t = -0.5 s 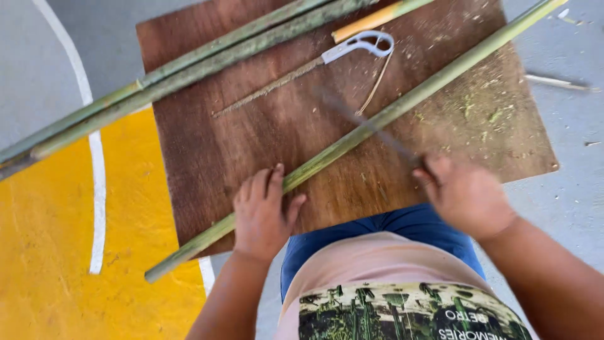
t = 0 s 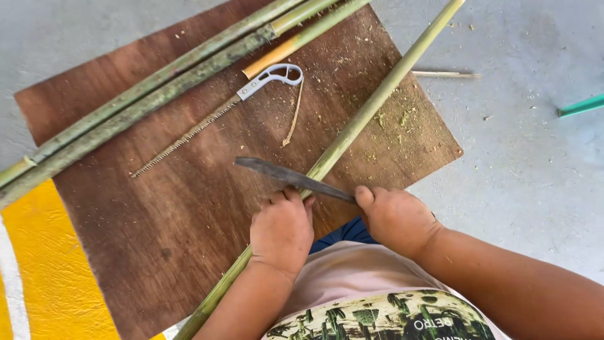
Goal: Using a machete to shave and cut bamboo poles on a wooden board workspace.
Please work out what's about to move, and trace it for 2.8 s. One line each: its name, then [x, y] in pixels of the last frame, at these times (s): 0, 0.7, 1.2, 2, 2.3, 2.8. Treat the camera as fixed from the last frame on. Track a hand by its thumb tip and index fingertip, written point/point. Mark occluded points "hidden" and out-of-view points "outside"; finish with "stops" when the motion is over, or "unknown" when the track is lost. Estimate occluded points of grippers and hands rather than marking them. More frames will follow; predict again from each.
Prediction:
dark-bladed machete: [304, 182] [317, 156] [325, 142] [327, 164] [312, 166] [309, 153]
shaved pale green bamboo pole: [332, 155] [327, 164] [334, 169] [342, 181] [341, 188] [341, 186]
left hand: [311, 202]/[291, 203] [312, 197]/[293, 198] [317, 204]/[301, 201] [336, 211]/[316, 201] stops
right hand: [372, 210]/[363, 195] [371, 182]/[373, 178] [374, 167]/[383, 166] [371, 197]/[380, 187] [359, 194]/[371, 187] [360, 169]/[376, 164]

